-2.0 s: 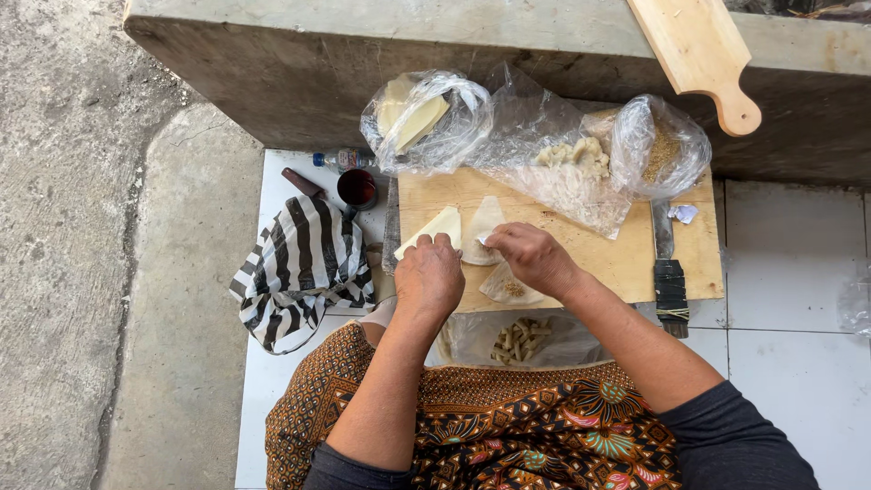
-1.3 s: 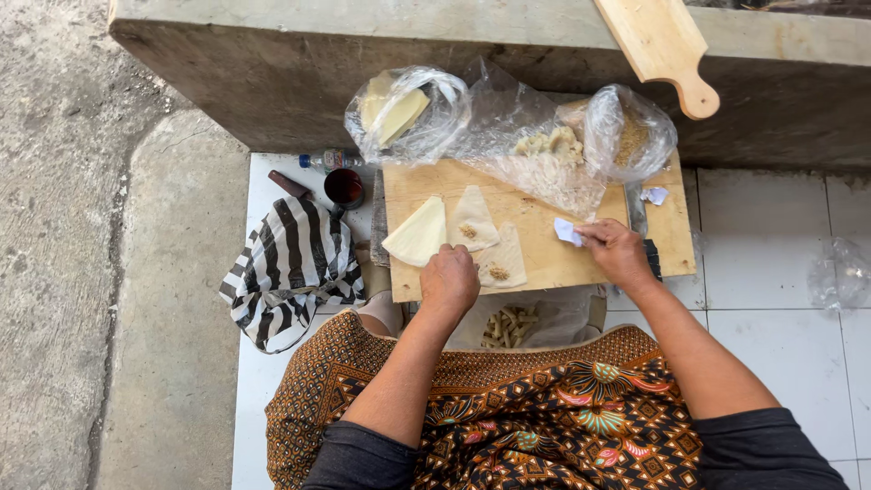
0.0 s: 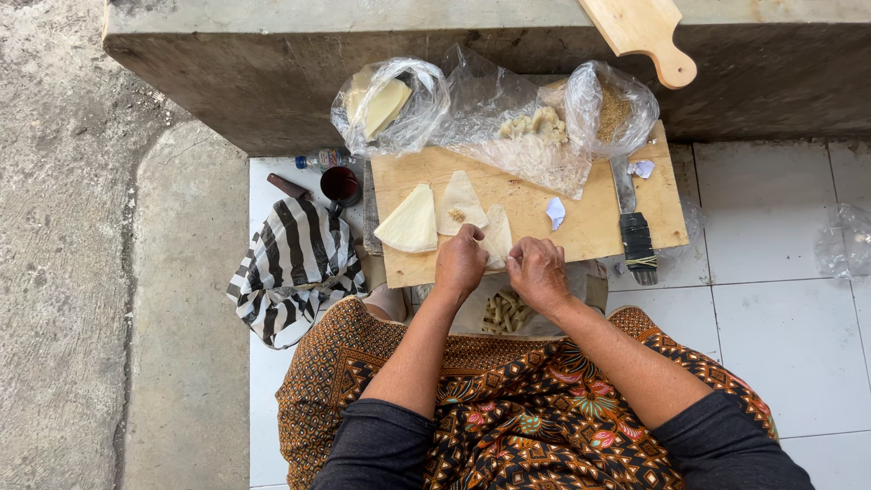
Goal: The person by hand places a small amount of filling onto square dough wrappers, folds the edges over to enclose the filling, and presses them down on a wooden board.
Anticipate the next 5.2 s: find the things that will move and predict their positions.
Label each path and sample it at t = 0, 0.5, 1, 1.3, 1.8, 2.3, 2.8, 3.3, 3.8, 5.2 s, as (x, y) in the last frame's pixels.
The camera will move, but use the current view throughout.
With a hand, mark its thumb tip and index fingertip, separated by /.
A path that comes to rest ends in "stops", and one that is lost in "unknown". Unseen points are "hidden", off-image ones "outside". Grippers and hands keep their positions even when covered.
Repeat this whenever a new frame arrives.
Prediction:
thin triangular dough wrapper with filling: (497, 245) (495, 240) (495, 239) (496, 233) (499, 233) (504, 242) (505, 240) (507, 236) (507, 229) (493, 212)
left hand: (482, 251)/(478, 239) (474, 250)/(478, 230) (480, 251)/(486, 249) (484, 245)/(485, 244) (477, 250)/(481, 249) (488, 261)/(486, 259) (487, 255)/(484, 253) (491, 277)/(484, 238) (493, 261)/(486, 235) (473, 251)/(466, 226)
right hand: (510, 262)/(515, 254) (510, 269)/(499, 253) (503, 252)/(503, 245) (504, 249)/(502, 241) (501, 253)/(501, 246) (507, 261)/(505, 252) (509, 256)/(507, 248) (508, 270)/(511, 237) (499, 258)/(508, 223) (498, 220)/(500, 211)

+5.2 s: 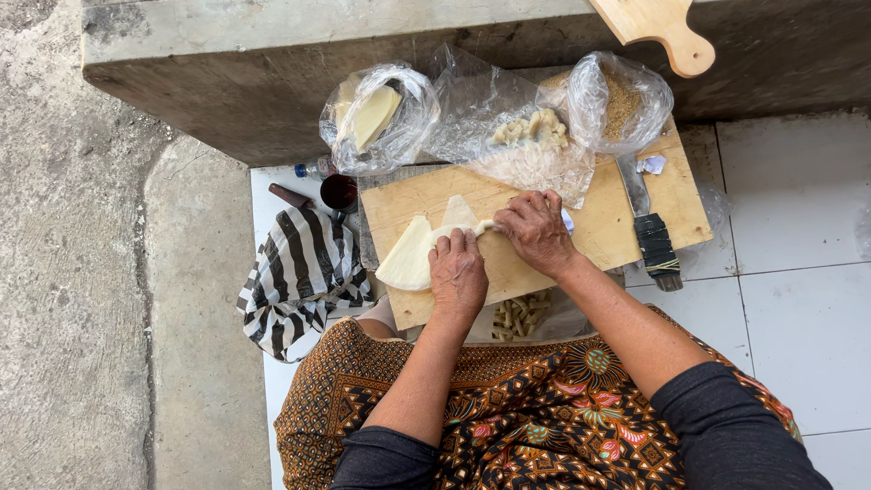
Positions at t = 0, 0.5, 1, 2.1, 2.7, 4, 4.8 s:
thin triangular dough wrapper with filling: (487, 226) (525, 291) hidden hidden hidden hidden hidden
thin triangular dough wrapper with filling: (459, 218) (459, 218) (457, 238) (447, 235) (446, 231) (445, 219) (449, 219)
left hand: (474, 260)/(466, 233) (471, 270)/(464, 275) (445, 250)/(430, 246) (451, 244)/(442, 227) (450, 241)/(450, 225) (446, 238)/(449, 221) (449, 240)/(447, 240)
right hand: (499, 226)/(501, 217) (534, 291)/(534, 286) (484, 250)/(494, 245) (485, 254)/(473, 234) (476, 256)/(465, 249) (470, 231)/(463, 225) (467, 235)/(467, 229)

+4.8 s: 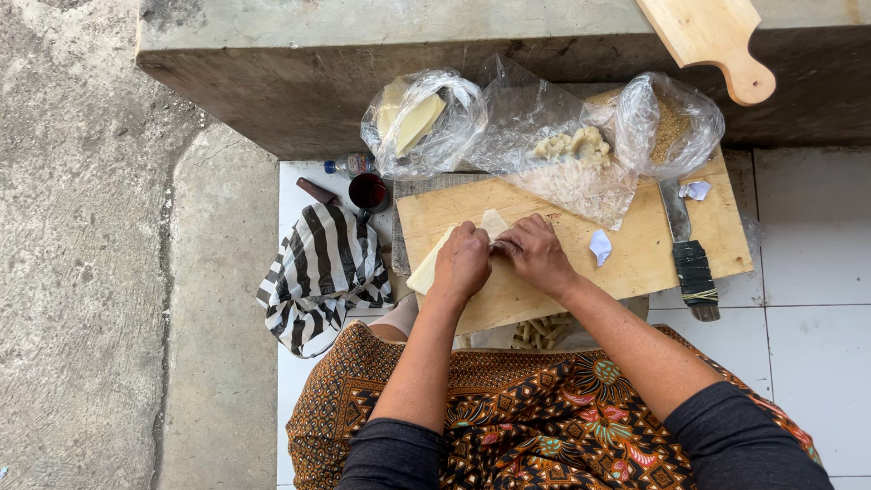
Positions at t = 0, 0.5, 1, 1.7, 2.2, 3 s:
thin triangular dough wrapper with filling: (494, 229) (494, 229) (493, 228) (492, 225) (491, 224) (516, 241)
left hand: (483, 247)/(482, 248) (480, 249)/(484, 248) (485, 238)/(482, 234) (483, 238)/(484, 237) (483, 244)/(483, 220) (458, 227)/(459, 212)
right hand: (503, 244)/(503, 238) (511, 252)/(503, 240) (507, 236)/(504, 227) (511, 249)/(499, 229) (500, 245)/(497, 211) (524, 245)/(531, 242)

